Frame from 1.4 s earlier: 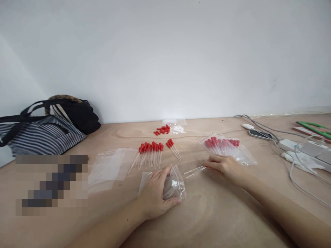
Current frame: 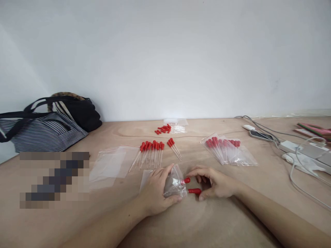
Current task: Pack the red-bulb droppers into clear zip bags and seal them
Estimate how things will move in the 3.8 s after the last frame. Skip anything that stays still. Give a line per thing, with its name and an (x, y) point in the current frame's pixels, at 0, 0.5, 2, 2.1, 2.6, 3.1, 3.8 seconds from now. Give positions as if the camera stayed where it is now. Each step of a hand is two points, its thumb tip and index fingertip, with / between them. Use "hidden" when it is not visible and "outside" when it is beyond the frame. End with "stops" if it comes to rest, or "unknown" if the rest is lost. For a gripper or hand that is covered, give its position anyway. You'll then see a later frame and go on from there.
bunch of red-bulb droppers: (185, 186) (178, 186) (172, 185) stops
bunch of red-bulb droppers: (174, 147) (174, 147) (173, 147) (173, 147) (192, 159) (191, 162) (185, 170)
right hand: (198, 202)/(186, 181) (187, 195)/(182, 187) (171, 152)/(174, 147) (172, 152)/(174, 148) (188, 156)/(191, 160) (188, 161)/(189, 162) (186, 162)/(180, 170)

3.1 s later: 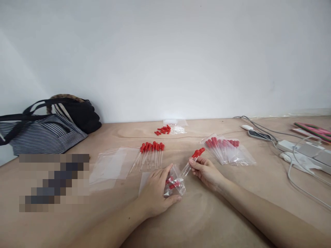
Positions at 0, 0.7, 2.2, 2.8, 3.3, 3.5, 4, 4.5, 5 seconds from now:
clear zip bag: (169, 183) (169, 183) (168, 183) (169, 182) (169, 182) (169, 182) (168, 182) (177, 191) (178, 194)
bunch of red-bulb droppers: (192, 162) (185, 171) (178, 180) hidden hidden hidden hidden hidden hidden
left hand: (177, 198)/(174, 166) (178, 197)/(175, 167) (177, 196)/(175, 166) (177, 196)/(174, 166) (177, 196)/(175, 166) (177, 196)/(174, 165) (177, 193)/(174, 165) (176, 185)/(171, 162) (184, 166)/(180, 162)
right hand: (188, 161)/(190, 163) (187, 162)/(180, 170) (185, 180)/(186, 177) (179, 184)/(177, 177) (179, 177)/(175, 174) (180, 177)/(183, 185) (179, 194)/(181, 185) (187, 167)/(189, 171) (187, 166)/(187, 164)

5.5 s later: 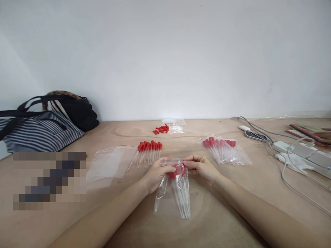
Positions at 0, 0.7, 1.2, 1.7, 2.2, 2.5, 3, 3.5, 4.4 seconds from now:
clear zip bag: (174, 188) (180, 198) (184, 201) (184, 179) (184, 177) (185, 176) (184, 173) (182, 170) (180, 168)
left hand: (178, 168)/(173, 159) (177, 165)/(175, 162) (181, 171)/(179, 172) (180, 173)/(176, 166) (179, 174)/(172, 177) (175, 180)/(173, 176) (175, 183)/(176, 181) (176, 183)/(177, 180) (175, 181)/(176, 177)
right hand: (183, 163)/(185, 163) (182, 169)/(181, 161) (182, 167)/(181, 164) (184, 164)/(182, 165) (195, 161)/(204, 170) (191, 163)/(193, 162) (196, 191)/(189, 182) (192, 180)/(186, 176) (191, 177)/(184, 177)

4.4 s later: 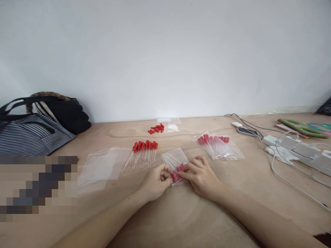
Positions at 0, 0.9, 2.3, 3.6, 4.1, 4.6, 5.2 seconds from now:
clear zip bag: (176, 167) (174, 165) (173, 167) (175, 162) (174, 161) stops
left hand: (172, 180)/(172, 176) (172, 179)/(171, 176) (176, 186)/(173, 179) (170, 176)/(172, 177) (174, 175)/(177, 175) (170, 171)/(173, 172) (172, 171)/(175, 170)
right hand: (187, 175)/(180, 175) (177, 183)/(174, 183) (191, 179)/(185, 173) (187, 173)/(183, 174) (182, 174)/(179, 174) (181, 172)/(178, 171) (179, 171)/(176, 171)

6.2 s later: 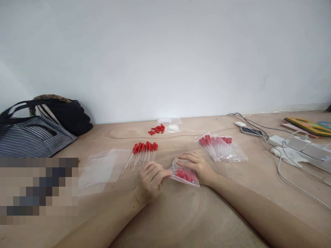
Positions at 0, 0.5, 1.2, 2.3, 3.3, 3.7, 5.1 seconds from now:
clear zip bag: (185, 173) (203, 145) (197, 145) stops
clear zip bag: hidden (105, 170) (106, 169) (149, 196) (151, 188) (151, 188) (155, 184)
bunch of red-bulb droppers: hidden hidden hidden (157, 153) (166, 150) (168, 149) (185, 179)
left hand: (166, 171)/(170, 173) (166, 167)/(168, 169) (117, 153)/(111, 151) (156, 182)/(157, 179) (171, 203)/(169, 169) (174, 212)/(169, 168) (179, 207)/(173, 164)
right hand: (184, 170)/(177, 162) (200, 144)/(204, 143) (183, 160)/(183, 158) (160, 155)/(151, 153) (172, 152)/(173, 149) (165, 153)/(167, 150) (178, 169)/(179, 174)

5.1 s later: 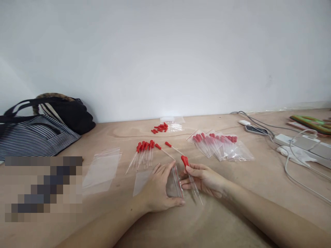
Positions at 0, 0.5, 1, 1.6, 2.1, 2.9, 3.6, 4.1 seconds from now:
bunch of red-bulb droppers: (191, 178) (188, 179) (187, 175) (189, 174) (190, 164) (188, 175) (178, 183) (173, 185)
right hand: (183, 168)/(184, 172) (180, 170)/(180, 176) (181, 165)/(176, 170) (185, 165)/(184, 171) (186, 162)/(190, 165) (184, 165)/(189, 168) (179, 180)/(181, 177) (180, 175)/(175, 177)

